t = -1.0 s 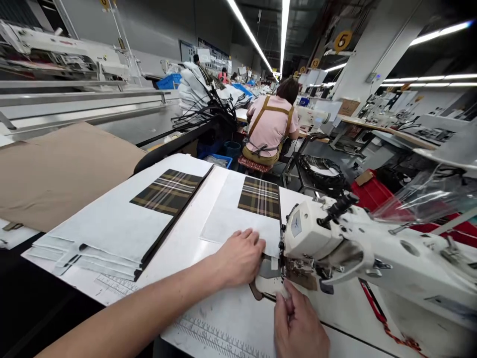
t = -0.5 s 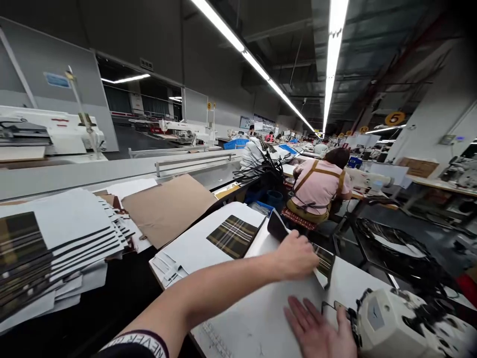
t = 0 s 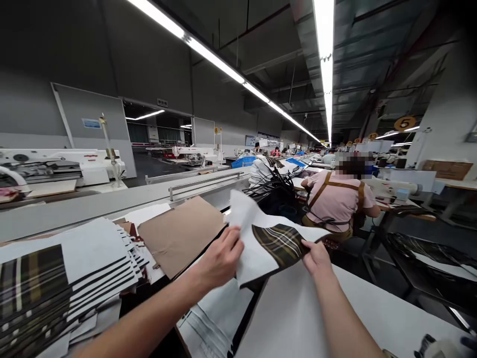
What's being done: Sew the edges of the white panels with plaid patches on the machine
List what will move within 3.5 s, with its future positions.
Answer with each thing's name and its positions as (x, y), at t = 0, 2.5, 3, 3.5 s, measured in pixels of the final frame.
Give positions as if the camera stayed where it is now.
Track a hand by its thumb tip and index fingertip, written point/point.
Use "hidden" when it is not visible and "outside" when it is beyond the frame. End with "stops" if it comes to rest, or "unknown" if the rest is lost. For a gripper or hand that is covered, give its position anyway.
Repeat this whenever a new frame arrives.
white panel with plaid patch: (270, 242) (238, 268) stops
white panel with plaid patch: (45, 266) hidden outside outside

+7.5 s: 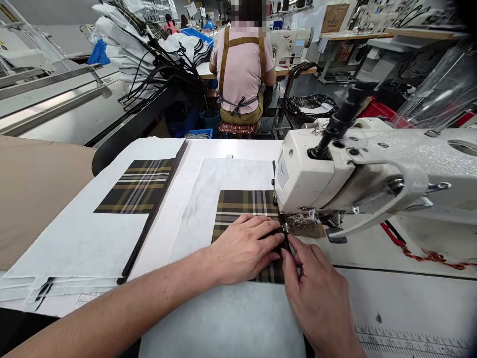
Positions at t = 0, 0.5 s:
white panel with plaid patch: (227, 239) (226, 218)

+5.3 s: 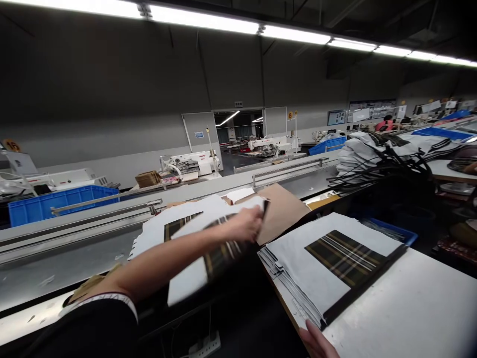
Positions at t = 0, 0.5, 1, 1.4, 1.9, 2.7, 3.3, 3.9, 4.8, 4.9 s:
white panel with plaid patch: (220, 247) outside outside outside outside outside outside outside outside outside
left hand: (261, 223)/(262, 222) outside unknown

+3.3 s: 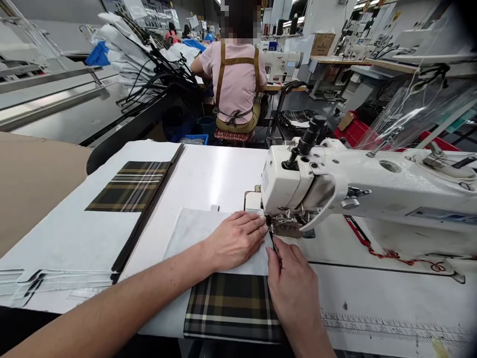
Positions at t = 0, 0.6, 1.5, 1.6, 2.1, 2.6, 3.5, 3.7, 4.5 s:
white panel with plaid patch: (210, 286) (211, 284) (211, 269) (210, 267) (214, 268) (216, 250) (217, 227) (217, 220) (221, 196)
left hand: (261, 241)/(266, 228) (173, 269)/(157, 283) (175, 250)/(170, 248) (175, 246)/(171, 244) (251, 259)/(258, 241) (265, 255)/(270, 240) (267, 253)/(270, 239) (266, 252)/(270, 239) (264, 249)/(271, 240)

